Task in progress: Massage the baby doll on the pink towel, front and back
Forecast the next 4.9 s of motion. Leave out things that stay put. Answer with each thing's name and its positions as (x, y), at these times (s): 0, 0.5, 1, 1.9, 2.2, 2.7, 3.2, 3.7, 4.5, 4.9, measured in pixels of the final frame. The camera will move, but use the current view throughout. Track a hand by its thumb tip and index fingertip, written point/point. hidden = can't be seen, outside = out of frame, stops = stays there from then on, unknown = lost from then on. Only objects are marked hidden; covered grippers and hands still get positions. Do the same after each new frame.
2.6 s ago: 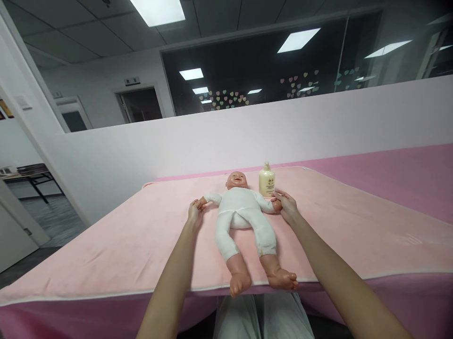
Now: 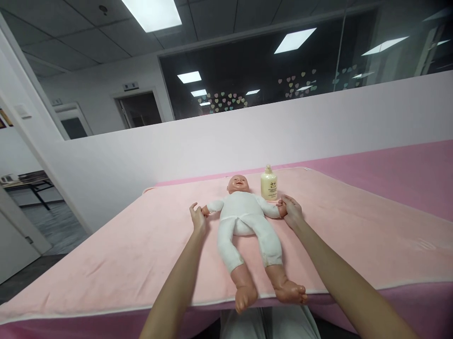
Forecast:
left hand: (201, 208)/(197, 203) (198, 201)/(199, 198) (196, 197)/(198, 197) (196, 197)/(198, 197) (199, 199)/(199, 197) stops

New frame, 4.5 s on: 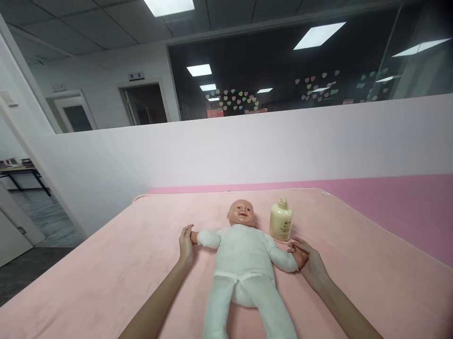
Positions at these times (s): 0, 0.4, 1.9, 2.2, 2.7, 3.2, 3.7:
left hand: (191, 230)/(194, 227) (193, 232)/(194, 226) (184, 232)/(189, 229) (188, 239)/(186, 233) (177, 239)/(183, 235) (183, 238)/(182, 235) (182, 242)/(185, 234)
right hand: (292, 242)/(294, 240) (292, 239)/(294, 242) (295, 244)/(296, 240) (297, 243)/(299, 240) (302, 240)/(304, 240) (298, 241)/(302, 236) (299, 242)/(303, 236)

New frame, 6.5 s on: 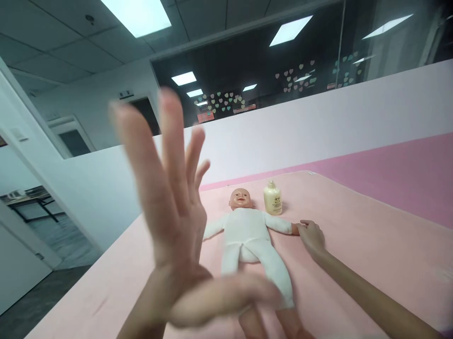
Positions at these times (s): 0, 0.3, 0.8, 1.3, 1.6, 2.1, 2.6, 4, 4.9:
left hand: (248, 226)/(177, 147) (230, 236)/(229, 223) (228, 237)/(232, 229) (229, 238)/(232, 229) (229, 238)/(232, 229) (228, 239)/(232, 230) (229, 238)/(232, 229) (229, 238)/(232, 229) (224, 245)/(227, 239)

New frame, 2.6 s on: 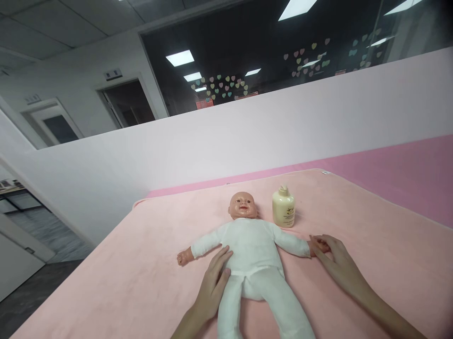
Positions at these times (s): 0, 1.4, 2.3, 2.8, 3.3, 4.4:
baby doll in white onesie: (253, 264) (252, 264) (249, 253) (249, 249) (252, 251) (253, 251)
left hand: (229, 269)/(234, 253) (229, 269)/(233, 253) (222, 277)/(227, 265) (221, 276)/(227, 264) (220, 277)/(225, 263) (222, 287)/(231, 272)
right hand: (315, 245)/(313, 240) (315, 244)/(313, 240) (324, 247)/(327, 240) (321, 256)/(327, 242) (320, 257)/(325, 243) (320, 253)/(323, 246)

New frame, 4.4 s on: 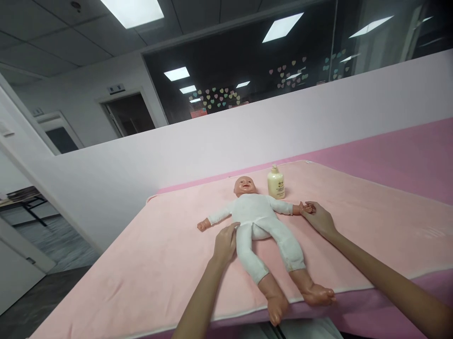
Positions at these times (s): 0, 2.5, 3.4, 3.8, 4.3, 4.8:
left hand: (234, 232)/(240, 225) (231, 234)/(236, 232) (232, 237)/(238, 237) (232, 238)/(237, 238) (233, 238)/(241, 237) (234, 237)/(241, 236)
right hand: (301, 206)/(304, 205) (323, 249)/(315, 243) (323, 243)/(315, 240) stops

